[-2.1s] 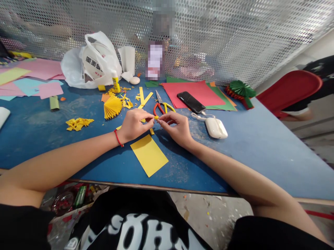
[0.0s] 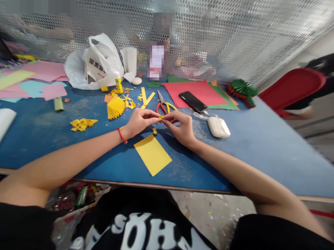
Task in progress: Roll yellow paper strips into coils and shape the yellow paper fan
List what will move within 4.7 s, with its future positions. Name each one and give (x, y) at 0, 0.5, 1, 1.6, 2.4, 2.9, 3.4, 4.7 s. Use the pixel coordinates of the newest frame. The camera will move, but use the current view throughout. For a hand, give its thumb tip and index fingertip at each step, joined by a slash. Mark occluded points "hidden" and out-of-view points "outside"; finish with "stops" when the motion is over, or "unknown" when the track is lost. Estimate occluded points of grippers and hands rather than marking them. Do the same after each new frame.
left hand: (159, 120)/(160, 119) (160, 120)/(160, 120) (160, 118)/(158, 120) (162, 119)/(157, 124) stops

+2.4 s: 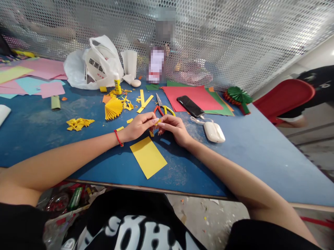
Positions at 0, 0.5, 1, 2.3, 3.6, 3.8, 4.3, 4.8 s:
left hand: (159, 121)/(155, 128) (159, 121)/(155, 127) (157, 125)/(156, 127) (156, 125)/(154, 127) (154, 124)/(153, 129) (153, 124)/(153, 129) (152, 121)/(152, 126) (153, 126)/(151, 130)

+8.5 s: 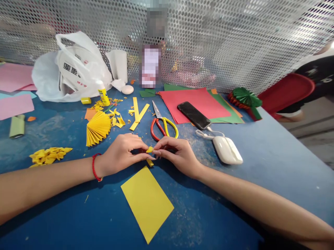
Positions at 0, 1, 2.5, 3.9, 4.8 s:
left hand: (154, 157)/(149, 155) (151, 149)/(150, 154) (149, 149)/(150, 151) (148, 149)/(149, 151) (151, 160)/(151, 161)

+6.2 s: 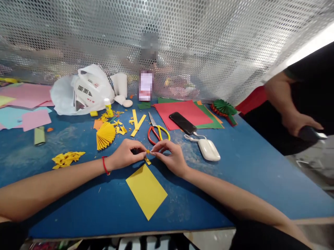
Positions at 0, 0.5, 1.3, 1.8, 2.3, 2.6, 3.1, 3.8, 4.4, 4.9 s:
left hand: (147, 153)/(147, 156) (148, 155)/(149, 157) (148, 154)/(149, 155) (149, 154)/(148, 156) (149, 156)/(149, 158) (149, 156)/(148, 158) (147, 157)/(148, 158) (153, 164)/(145, 164) (114, 152)/(103, 159) (74, 153)/(51, 165)
right hand: (151, 153)/(155, 150) (151, 154)/(154, 152) (152, 152)/(158, 150) (152, 153)/(158, 150) (151, 154)/(156, 151) (151, 154)/(156, 152) (150, 154)/(152, 154) (150, 156)/(153, 157) (152, 151)/(154, 154) (150, 157)/(152, 158)

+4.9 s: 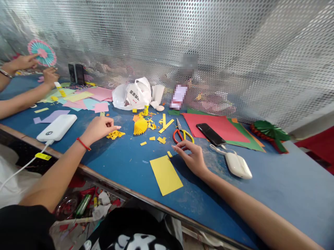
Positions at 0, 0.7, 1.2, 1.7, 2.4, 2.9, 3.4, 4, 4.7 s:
yellow paper sheet: (166, 174) (166, 174) (166, 174) (166, 174) (166, 174) (166, 174) (163, 172) (161, 168) (172, 124)
pleated yellow paper fan: (140, 126) (140, 126) (140, 126) (140, 126) (140, 126) (140, 126) (140, 126) (142, 125) (137, 132)
left hand: (122, 128)/(109, 131) (124, 137)/(125, 121) (129, 128)/(130, 125) (130, 127)/(130, 124) (126, 129)/(131, 125) (121, 117)/(118, 115) (126, 124)/(129, 118) (143, 134)/(149, 124) (147, 133)/(147, 126)
right hand: (174, 147)/(176, 150) (175, 145)/(176, 149) (175, 145)/(176, 148) (176, 144)/(176, 146) (178, 153)/(177, 151) (164, 207)/(149, 173) (167, 178)/(153, 174) (167, 177)/(164, 178) (167, 140)/(164, 133)

